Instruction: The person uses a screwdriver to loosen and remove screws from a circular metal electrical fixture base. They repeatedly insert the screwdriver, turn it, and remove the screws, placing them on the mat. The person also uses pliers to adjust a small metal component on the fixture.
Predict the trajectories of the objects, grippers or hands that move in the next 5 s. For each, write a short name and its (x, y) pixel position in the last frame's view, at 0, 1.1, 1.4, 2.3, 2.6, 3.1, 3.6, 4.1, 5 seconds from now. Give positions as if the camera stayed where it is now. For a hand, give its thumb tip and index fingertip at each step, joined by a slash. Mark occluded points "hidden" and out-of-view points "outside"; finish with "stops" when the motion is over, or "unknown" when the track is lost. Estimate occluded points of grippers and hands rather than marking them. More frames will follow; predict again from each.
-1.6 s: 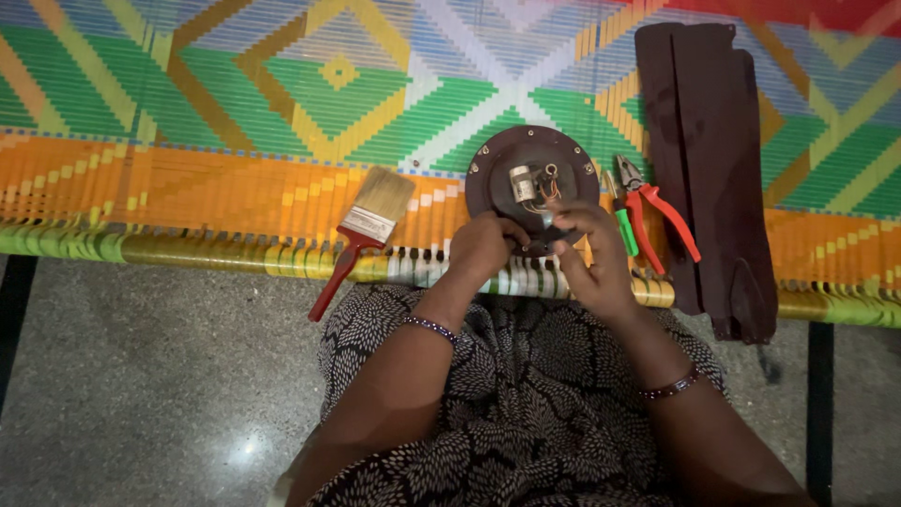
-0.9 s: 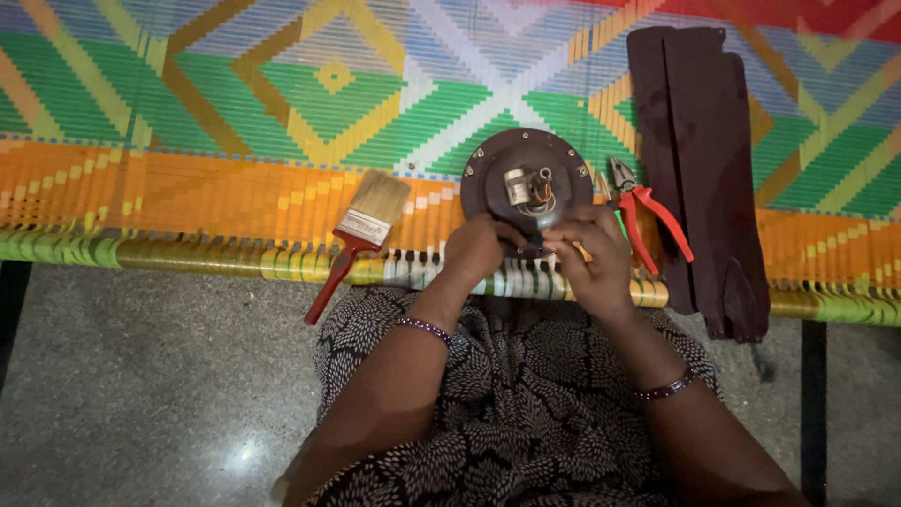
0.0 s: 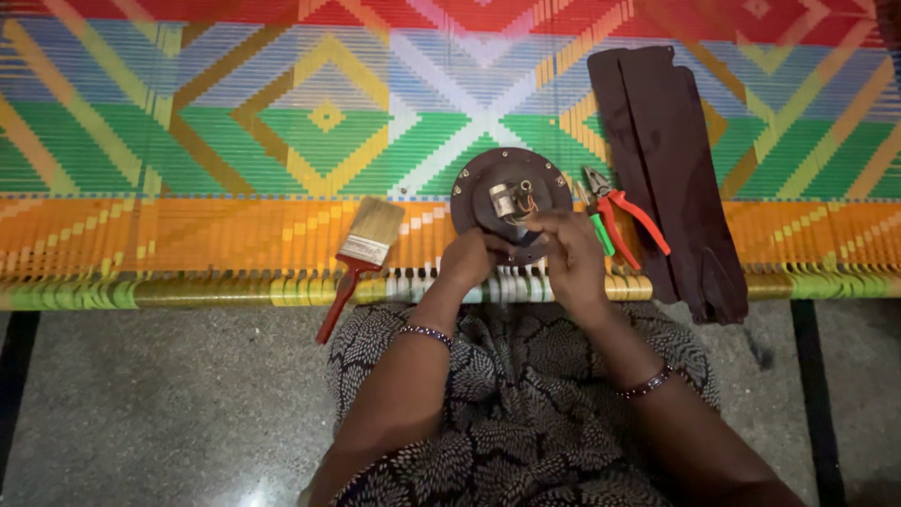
black-handled screwdriver: (535, 241) (541, 233) (543, 236) (546, 231) (549, 229) (551, 229) (545, 229) stops
right hand: (546, 233)/(533, 219) (543, 233)/(546, 216) (531, 233)/(544, 221) (549, 236)/(551, 218) (557, 225)/(551, 210) stops

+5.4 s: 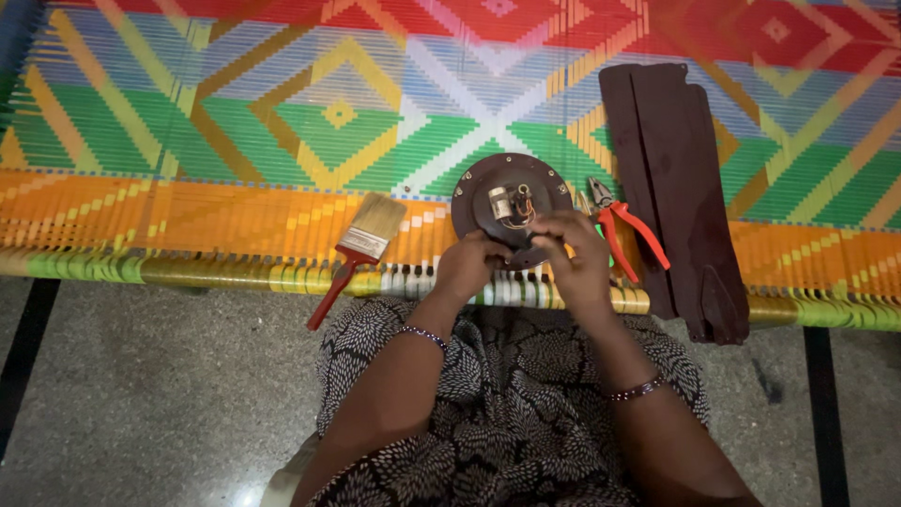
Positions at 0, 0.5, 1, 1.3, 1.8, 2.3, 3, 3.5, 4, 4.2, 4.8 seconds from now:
black-handled screwdriver: (534, 241) (532, 249) (527, 248) (522, 249) (523, 251) (522, 248) (531, 250) (580, 220) stops
left hand: (497, 264)/(508, 256) (496, 266)/(507, 255) (498, 264)/(509, 255) (500, 267)/(508, 255) (501, 266)/(505, 256) (503, 270)/(502, 258) (502, 269)/(504, 258) (490, 239)/(489, 227) (399, 171)/(411, 166) (401, 184)/(404, 184) (401, 192)/(411, 185)
right hand: (533, 239)/(532, 224) (531, 244)/(525, 232) (520, 250)/(519, 231) (524, 252)/(515, 232) (528, 247)/(517, 236) (526, 246)/(515, 233) (539, 250)/(527, 239) (604, 217)/(611, 202) (599, 221)/(603, 205) (600, 223)/(605, 204) (606, 220)/(612, 204)

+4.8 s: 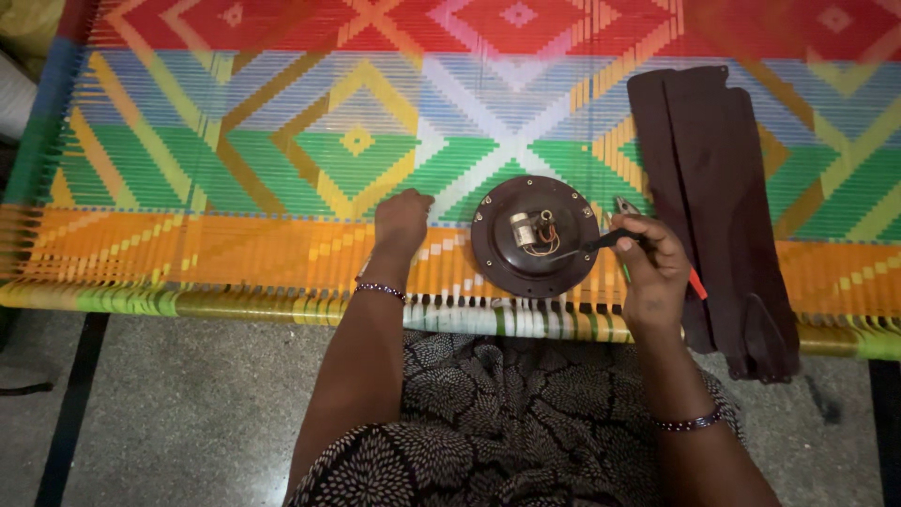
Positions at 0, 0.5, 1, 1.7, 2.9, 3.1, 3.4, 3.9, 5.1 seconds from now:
black-handled screwdriver: (600, 244) (604, 240) (601, 242) (596, 246) (548, 253) (547, 257) (547, 257) (538, 262) (527, 267)
left hand: (421, 211)/(432, 203) (486, 237)/(486, 214) (484, 250)/(469, 247) (477, 238)/(468, 233) (499, 259)/(483, 255) (499, 255)/(491, 253) (498, 255)/(500, 257) (507, 269)/(520, 265) (507, 275)/(521, 272)
right hand: (622, 240)/(629, 223) (620, 243)/(634, 217) (632, 233)/(646, 212) (623, 231)/(634, 210) (567, 250)/(562, 233) (566, 255)/(559, 236) (565, 258)/(556, 241) (540, 265)/(535, 255) (524, 274)/(528, 260)

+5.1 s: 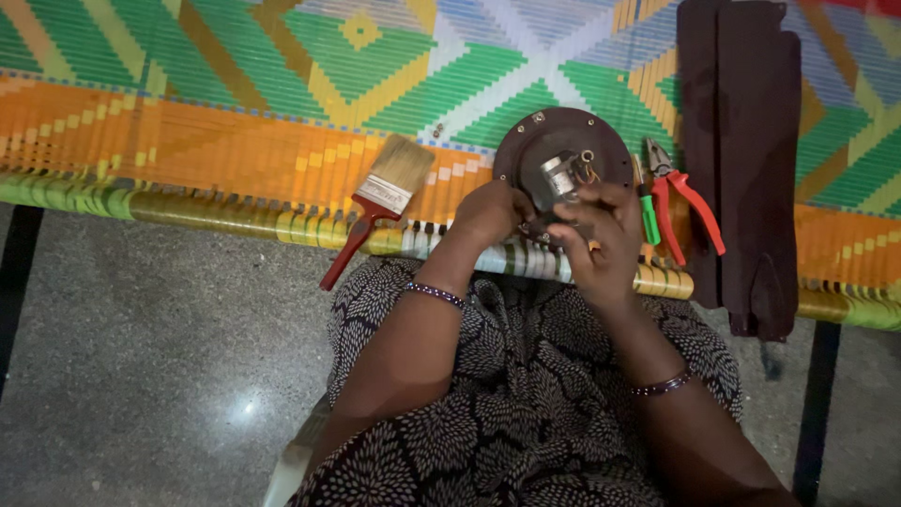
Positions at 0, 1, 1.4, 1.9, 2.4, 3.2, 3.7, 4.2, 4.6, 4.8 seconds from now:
black-handled screwdriver: (560, 221) (565, 212) stops
right hand: (554, 229)/(564, 214) (580, 210)/(575, 193) (579, 210)/(584, 190) (578, 211)/(582, 203) (568, 220)/(582, 194) (589, 204)/(591, 186) (586, 209)/(586, 204) (570, 220)/(578, 190) (593, 206)/(590, 178) (569, 217)/(578, 188)

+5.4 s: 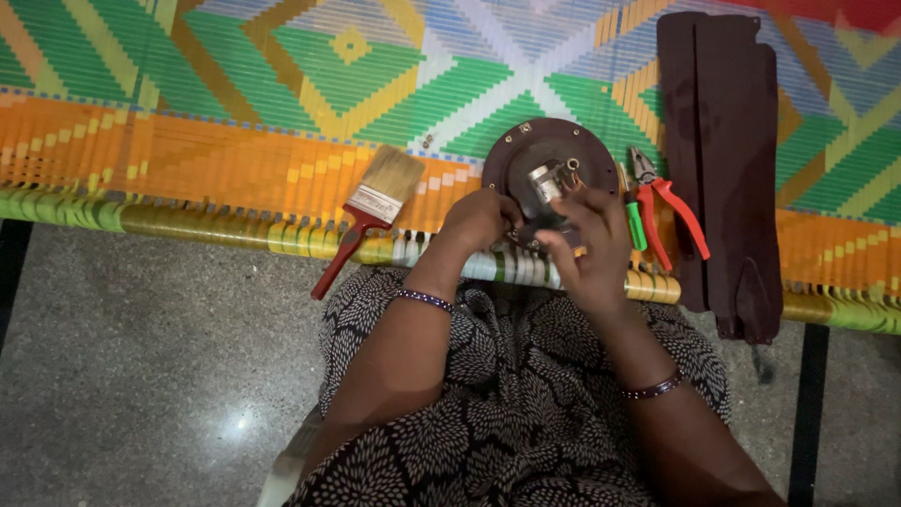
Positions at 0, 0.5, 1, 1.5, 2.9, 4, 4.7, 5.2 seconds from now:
black-handled screwdriver: (548, 223) (551, 219) (554, 217) (552, 217) (553, 219) (549, 224) (547, 226) (614, 185)
left hand: (502, 225)/(517, 226) (503, 222)/(518, 225) (503, 225)/(517, 225) (503, 226)/(518, 226) (495, 229)/(512, 229) (498, 230)/(512, 225) (501, 228)/(514, 219) (510, 232)/(500, 220)
right hand: (540, 231)/(558, 204) (554, 228)/(560, 205) (555, 226)/(563, 200) (564, 223)/(565, 202) (557, 226)/(563, 208) (556, 223)/(553, 211) (563, 235)/(539, 221) (646, 183)/(651, 161)

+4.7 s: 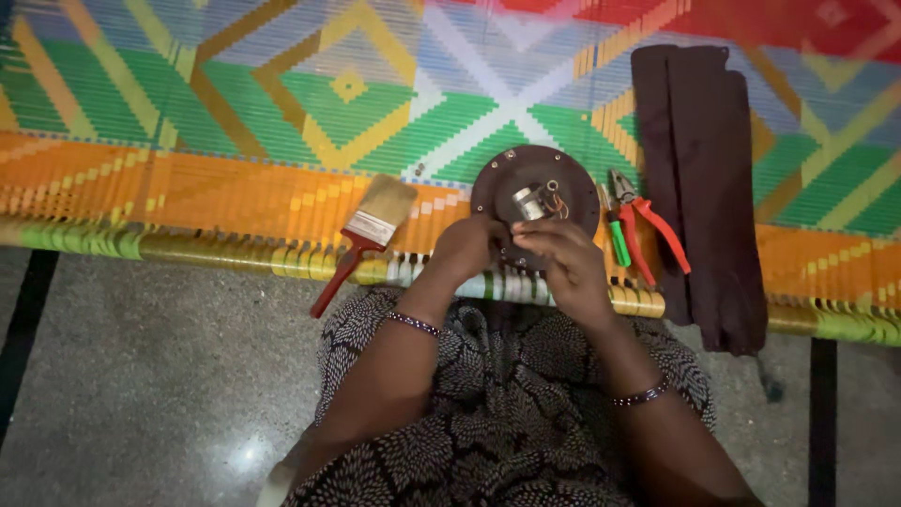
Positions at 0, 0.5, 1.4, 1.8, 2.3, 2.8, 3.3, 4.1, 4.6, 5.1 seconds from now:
black-handled screwdriver: (529, 244) (591, 204) (611, 205) (608, 201) (605, 199) (605, 199) (606, 201) (610, 204) (611, 205) (567, 229)
small metal screw: (499, 249) (499, 246) hidden hidden hidden hidden (460, 219) hidden hidden (417, 177)
left hand: (494, 249)/(506, 240) (503, 253)/(492, 242) (496, 247)/(494, 247) (501, 251)/(504, 244) (494, 250)/(496, 243) (495, 239)/(493, 238) (461, 209)/(472, 203) (424, 187)/(435, 182) (422, 181)/(427, 178) (500, 258)/(499, 238)
right hand: (546, 252)/(521, 239) (621, 200)/(624, 180) (646, 200)/(660, 183) (642, 197)/(654, 180) (638, 194)/(649, 176) (637, 195)/(647, 178) (636, 196)/(647, 176) (645, 202)/(659, 183) (653, 201)/(666, 183) (569, 238)/(567, 211)

